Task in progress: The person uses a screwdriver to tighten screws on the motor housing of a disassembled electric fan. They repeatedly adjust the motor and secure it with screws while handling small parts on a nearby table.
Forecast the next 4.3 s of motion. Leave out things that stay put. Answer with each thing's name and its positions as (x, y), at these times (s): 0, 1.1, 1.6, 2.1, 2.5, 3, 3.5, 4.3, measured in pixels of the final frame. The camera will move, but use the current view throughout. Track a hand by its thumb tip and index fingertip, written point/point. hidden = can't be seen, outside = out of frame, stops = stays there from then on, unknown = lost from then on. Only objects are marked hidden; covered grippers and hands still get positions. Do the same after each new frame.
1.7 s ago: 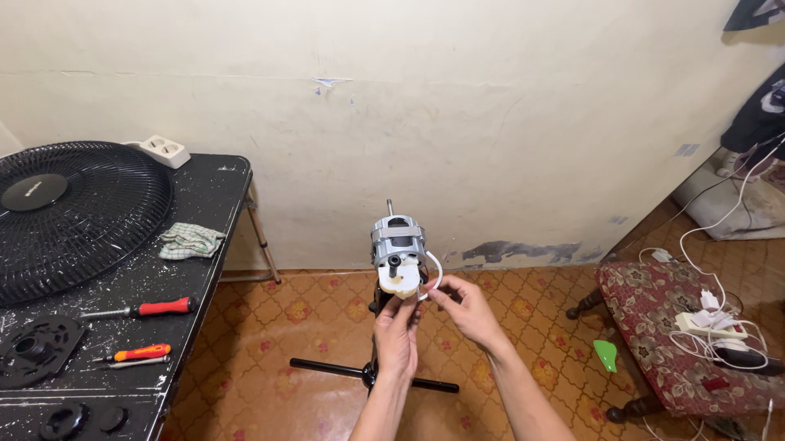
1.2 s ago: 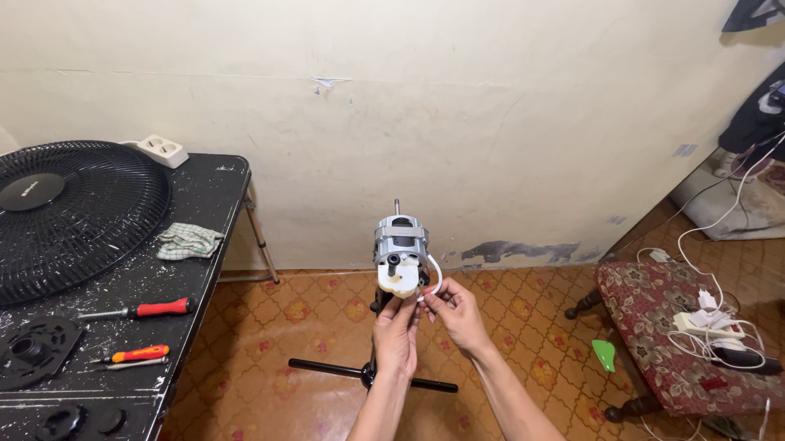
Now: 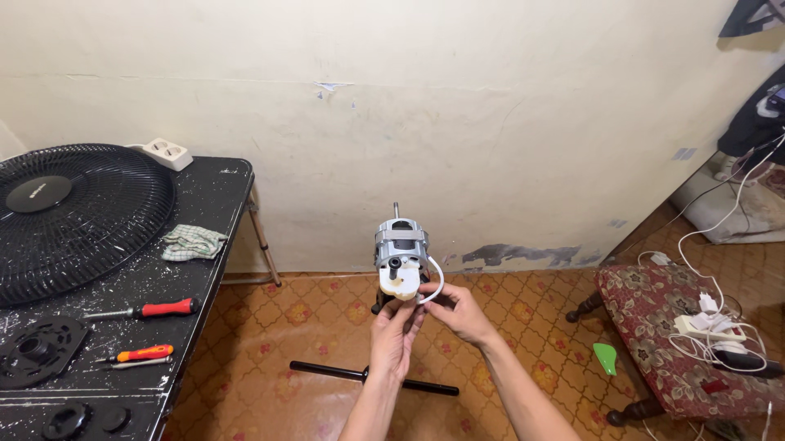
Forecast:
left hand: (409, 301)/(409, 295) (414, 306)/(417, 294) (412, 307)/(413, 299) (423, 307)/(421, 296) (426, 311)/(417, 295) (430, 311)/(419, 295) (420, 304)/(416, 297) (406, 311)/(410, 306)
right hand: (427, 305)/(418, 289) (435, 295)/(426, 285) (436, 291)/(425, 289) (435, 293)/(425, 291) (440, 300)/(425, 292) (430, 300)/(424, 294) stops

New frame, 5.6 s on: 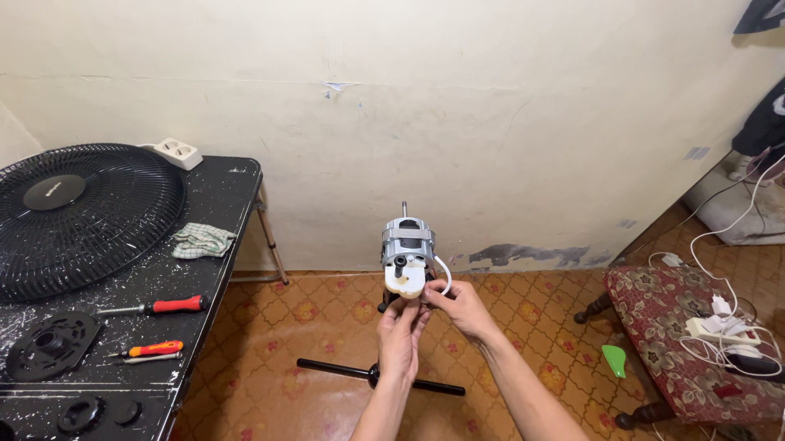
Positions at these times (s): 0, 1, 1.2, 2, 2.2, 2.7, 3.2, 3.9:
left hand: (413, 302)/(414, 296) (417, 302)/(416, 297) (415, 299)/(415, 299) (418, 299)/(408, 297) (411, 301)/(394, 292) (409, 294)/(409, 283) stops
right hand: (427, 293)/(420, 293) (439, 288)/(427, 294) (431, 295)/(423, 291) (432, 303)/(437, 284) (430, 298)/(436, 281) (426, 294)/(431, 284) (422, 297)/(426, 286) (421, 303)/(420, 292)

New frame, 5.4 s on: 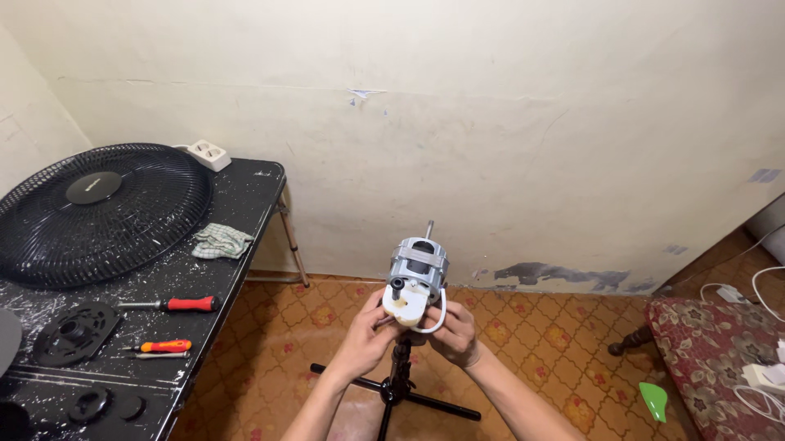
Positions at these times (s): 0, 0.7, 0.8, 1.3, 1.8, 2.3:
silver fan motor with white gearbox and cable: (416, 276) (417, 260) (417, 258) (414, 248) stops
left hand: (406, 325)/(410, 305) (405, 306)/(412, 291) (406, 301)/(412, 287) (404, 290)/(412, 279) (408, 294)/(407, 273) (393, 296)/(390, 282)
right hand: (426, 321)/(425, 319) (425, 305)/(423, 304) (425, 304)/(423, 300) (418, 297)/(420, 292) stops

